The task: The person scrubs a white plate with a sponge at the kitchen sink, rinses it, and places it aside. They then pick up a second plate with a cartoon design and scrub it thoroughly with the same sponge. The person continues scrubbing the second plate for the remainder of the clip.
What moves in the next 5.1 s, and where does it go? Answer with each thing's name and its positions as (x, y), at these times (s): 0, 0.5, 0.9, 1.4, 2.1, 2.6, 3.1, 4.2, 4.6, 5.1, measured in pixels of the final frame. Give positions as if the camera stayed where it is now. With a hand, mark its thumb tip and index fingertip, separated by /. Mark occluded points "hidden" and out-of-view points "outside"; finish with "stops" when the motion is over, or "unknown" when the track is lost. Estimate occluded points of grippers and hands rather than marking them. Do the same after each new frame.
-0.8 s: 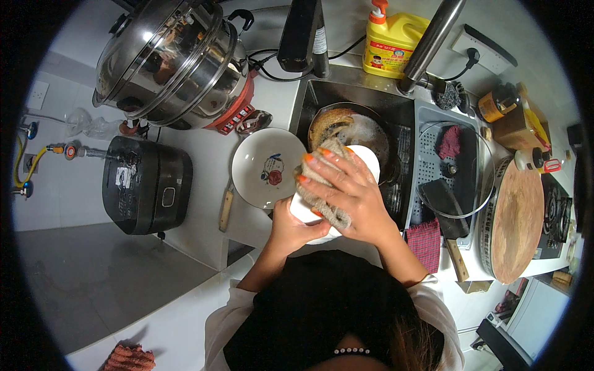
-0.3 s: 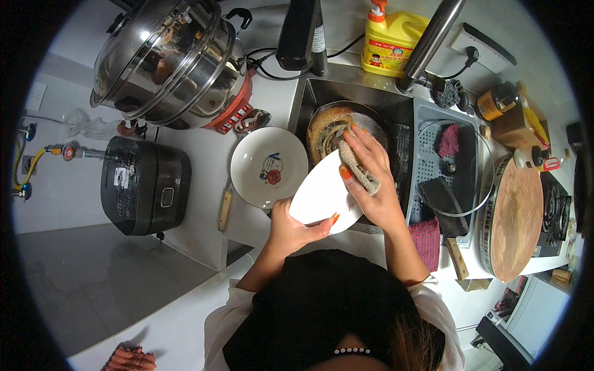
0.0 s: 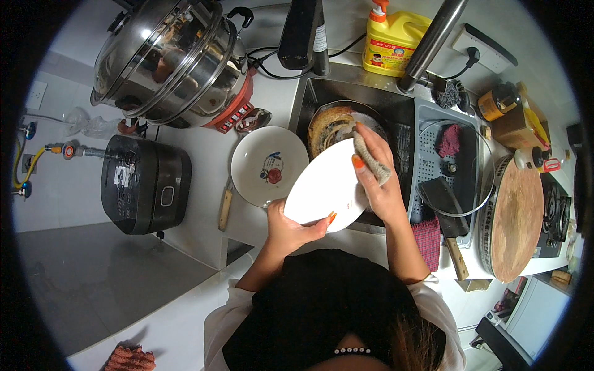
white ceramic plate: (328, 186) (325, 173) (327, 169) (328, 182) (332, 187) (327, 187) (327, 186) (332, 190) (325, 193) (322, 180)
beige sponge cloth: (370, 160) (385, 160) (388, 163) (376, 161) (321, 184) (361, 168) (354, 172) (329, 180) (346, 163) (365, 163)
left hand: (328, 218)/(321, 196) (322, 214)/(304, 188) (323, 208)/(313, 186) (328, 213)/(321, 188) (329, 213)/(316, 187) (327, 211)/(320, 190) (327, 210)/(319, 188) (330, 215)/(321, 191) (329, 218)/(322, 196) (327, 210)/(318, 192)
right hand: (355, 167)/(361, 130) (368, 161)/(376, 135) (365, 167)/(383, 136) (361, 176)/(373, 133) (320, 220)/(302, 195) (353, 188)/(350, 156) (346, 198)/(339, 169) (321, 208)/(309, 182) (332, 180)/(332, 143) (351, 170)/(359, 139)

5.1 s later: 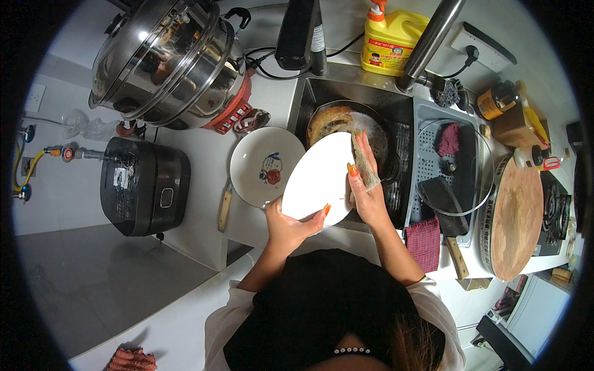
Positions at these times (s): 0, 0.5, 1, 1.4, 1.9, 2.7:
white ceramic plate: (321, 181) (319, 172) (326, 177) (329, 189) (324, 195) (324, 191)
beige sponge cloth: (364, 163) (367, 171) (377, 164) (372, 164) (346, 170) (356, 165)
right hand: (349, 170)/(357, 139) (349, 176)/(362, 150) (362, 174)/(368, 146) (359, 185)/(361, 152) (336, 194)/(329, 163) (346, 178)/(345, 142)

